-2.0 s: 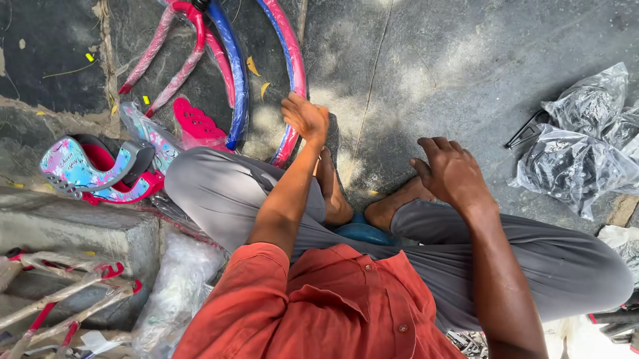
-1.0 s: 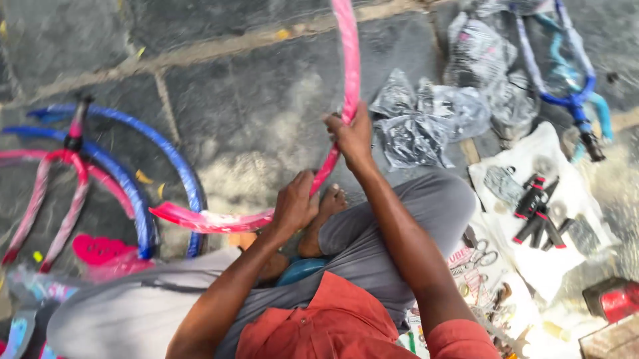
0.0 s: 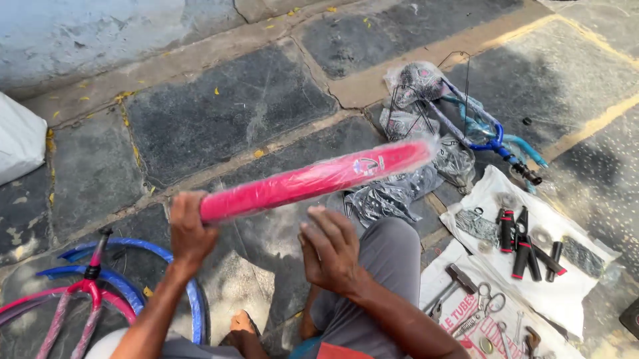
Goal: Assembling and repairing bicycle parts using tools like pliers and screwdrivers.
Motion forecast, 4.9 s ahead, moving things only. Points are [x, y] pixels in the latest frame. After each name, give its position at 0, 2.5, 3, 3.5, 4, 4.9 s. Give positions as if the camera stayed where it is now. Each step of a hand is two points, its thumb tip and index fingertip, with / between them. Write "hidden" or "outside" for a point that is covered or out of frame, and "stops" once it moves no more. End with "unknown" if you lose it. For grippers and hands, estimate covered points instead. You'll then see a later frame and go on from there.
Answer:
pink plastic-wrapped mudguard: [290, 186] hidden [339, 301] [330, 297] [333, 296] [325, 291]
right hand: [296, 231]/[305, 212] outside outside outside outside outside

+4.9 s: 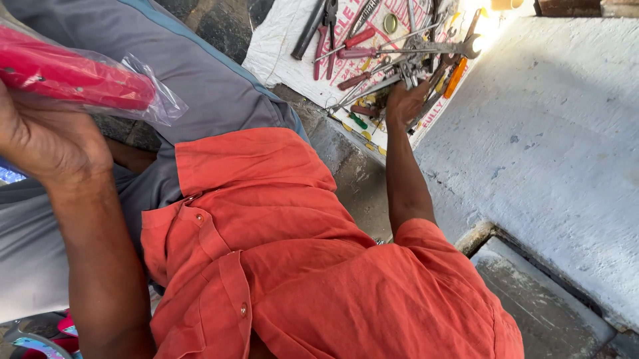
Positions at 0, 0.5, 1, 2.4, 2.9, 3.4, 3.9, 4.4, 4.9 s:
pink plastic-wrapped mudguard: [65, 72] [65, 80] [28, 88] outside outside outside [16, 79] outside outside
long metal nail: hidden hidden hidden [11, 123] [67, 131] [76, 143] [69, 130] [94, 124] [79, 128]
orange-handled screwdriver: [455, 77] [481, 66] [454, 61] stops
left hand: outside/[14, 68] outside/[13, 70] outside outside/[16, 101] outside/[19, 96] [73, 121]/[37, 98] [76, 122]/[52, 107] [65, 103]/[28, 90] [60, 117]/[38, 136]
right hand: [403, 85]/[422, 82] [425, 82]/[430, 80] [407, 57]/[406, 60] [49, 127]/[39, 120] [93, 134]/[94, 119] [102, 152]/[101, 142] [77, 137]/[71, 116] [85, 92]/[91, 69] outside

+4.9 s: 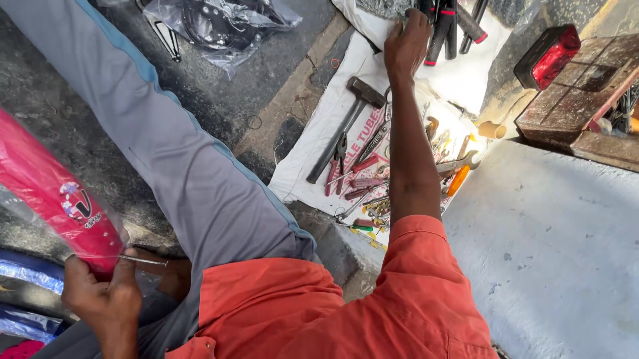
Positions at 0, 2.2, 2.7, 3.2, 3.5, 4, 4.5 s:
pink plastic-wrapped mudguard: [45, 184] [91, 72] stops
black and red handlebar grips: [448, 28] [448, 28] [474, 16] [482, 15] [482, 15] [481, 1] [475, 15]
right hand: [399, 22]/[409, 13] [423, 13]/outside [451, 27]/[447, 29] [441, 32]/[448, 12] [434, 35]/[437, 29] [458, 25]/[467, 20] [441, 61]/[454, 58]

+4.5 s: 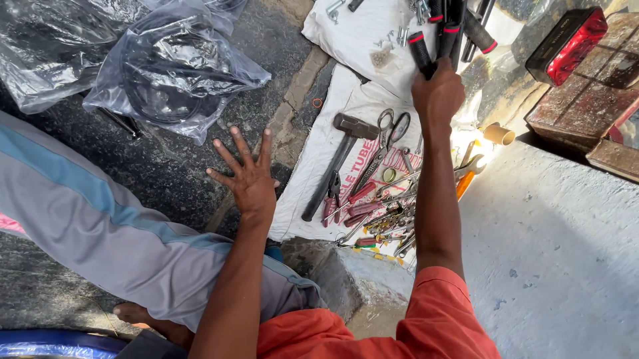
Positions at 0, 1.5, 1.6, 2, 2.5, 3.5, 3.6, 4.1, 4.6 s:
small metal bolts, nuts and washers: hidden [432, 4] [414, 18] [261, 154] [217, 207] outside outside outside outside
black and red handlebar grips: [447, 36] [380, 84] stops
left hand: [281, 185]/[267, 132] [280, 185]/[266, 132] [279, 184]/[264, 134] [245, 179]/[234, 169] outside outside outside outside outside
right hand: [419, 75]/[434, 68] outside outside/[421, 2] [255, 161]/[252, 152] [219, 202]/[211, 196] outside outside outside outside

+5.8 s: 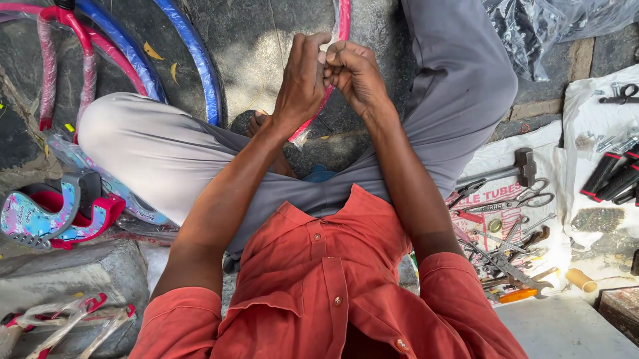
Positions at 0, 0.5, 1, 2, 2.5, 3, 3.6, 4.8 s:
pink plastic-wrapped mudguard: [344, 15] [344, 15] [344, 15] [344, 15] outside [236, 9] [228, 31] [231, 63]
long metal nail: hidden hidden hidden hidden hidden [319, 68] [307, 106] hidden
small metal bolts, nuts and washers: [324, 62] hidden hidden hidden hidden hidden hidden [305, 111]
left hand: [321, 60]/[329, 40] [319, 54]/[325, 50] [319, 49]/[318, 52] [335, 93]/[341, 88] [311, 140]/[309, 113] [311, 89]/[296, 61] [309, 95]/[300, 84] [288, 82]/[297, 85]
right hand: [333, 54]/[329, 55] [332, 53]/[328, 57] [326, 56]/[322, 58] [369, 21]/[372, 10] [372, 35]/[370, 31] [376, 58]/[373, 49] [285, 128]/[301, 113] [306, 118]/[314, 108]

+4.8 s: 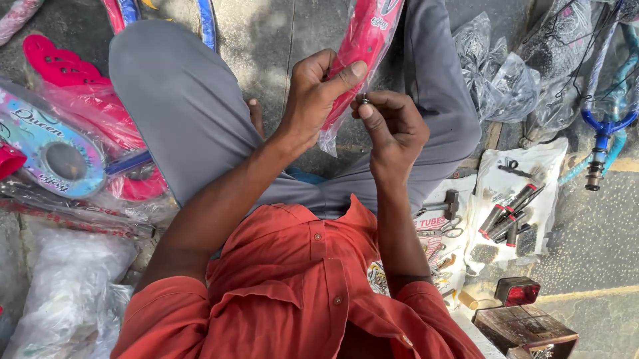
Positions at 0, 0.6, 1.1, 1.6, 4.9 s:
pink plastic-wrapped mudguard: [371, 30] [390, 44] outside outside [346, 86]
pink-handled pliers: [416, 213] [416, 213] [416, 213] [416, 213] [352, 163]
left hand: [360, 66]/[357, 72] [365, 88]/[361, 94] [319, 85]/[312, 77] [319, 103]/[310, 93] unknown
right hand: [364, 107]/[372, 99] [362, 101]/[377, 96] [399, 110]/[407, 102] [572, 13]/outside [386, 153]/[338, 142]

